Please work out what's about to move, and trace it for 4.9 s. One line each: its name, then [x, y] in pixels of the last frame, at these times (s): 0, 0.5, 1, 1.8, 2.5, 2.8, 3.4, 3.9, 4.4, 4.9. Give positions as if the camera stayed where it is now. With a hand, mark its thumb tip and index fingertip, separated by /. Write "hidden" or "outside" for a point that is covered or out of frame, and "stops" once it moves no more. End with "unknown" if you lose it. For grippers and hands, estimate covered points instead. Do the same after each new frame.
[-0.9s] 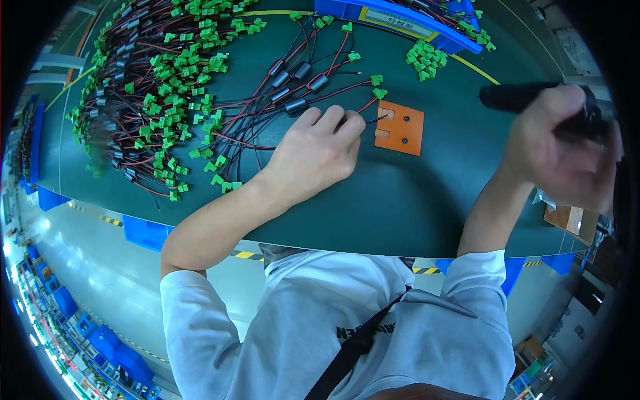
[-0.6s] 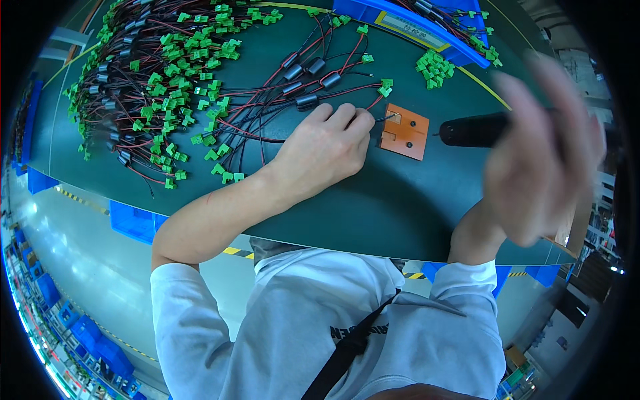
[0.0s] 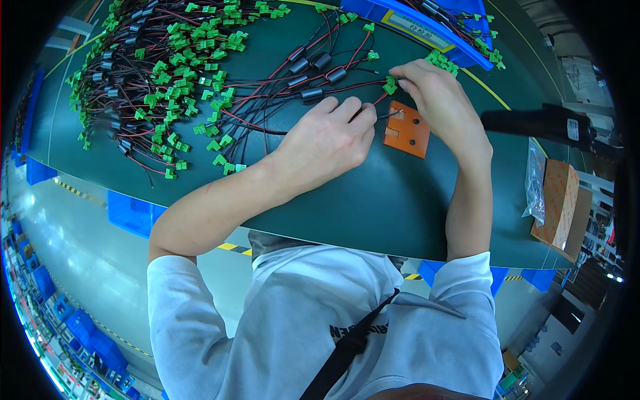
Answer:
bunch of red-black cables with green connectors: [303, 82] [302, 82] [303, 71] [301, 70] [300, 71] [296, 74] [297, 74] [299, 70] [325, 87] [322, 81]
left hand: [346, 139]/[357, 123] [349, 133]/[356, 118] [347, 108]/[345, 87] [351, 112]/[348, 81] [359, 125]/[348, 82] [356, 123]/[348, 81] [356, 124]/[349, 82] [358, 123]/[347, 85] [332, 78]/[338, 53] [333, 72]/[331, 50]
right hand: [408, 84]/[398, 69] [396, 81]/[389, 76] [384, 64]/[376, 39] [404, 61]/[393, 31] [383, 69]/[360, 49] [371, 75]/[346, 54] [359, 25]/[357, 15] [369, 25]/[360, 20] [374, 14]/[361, 13] [387, 14]/[389, 7]

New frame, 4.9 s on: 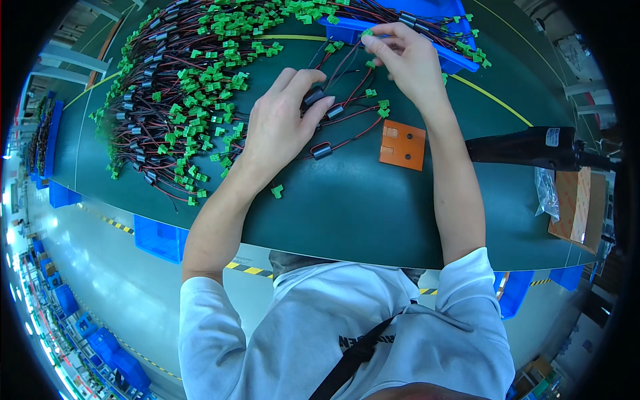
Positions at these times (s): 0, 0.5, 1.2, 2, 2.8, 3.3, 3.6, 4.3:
bunch of red-black cables with green connectors: [318, 110] [323, 117] [325, 117] [327, 116] [326, 115] [320, 115] [314, 118] [297, 115]
left hand: [326, 101]/[321, 81] [325, 106]/[319, 94] [328, 106]/[320, 97] [330, 107]/[324, 96] [332, 110]/[322, 97] [334, 108]/[318, 94] [307, 87]/[306, 78] [291, 169]/[289, 119]
right hand: [368, 37]/[370, 29] [386, 90]/[390, 85] [389, 93]/[386, 89] [386, 62]/[374, 50] [376, 64]/[364, 54] [374, 66]/[363, 54] [373, 67]/[363, 54] [323, 96]/[309, 70]

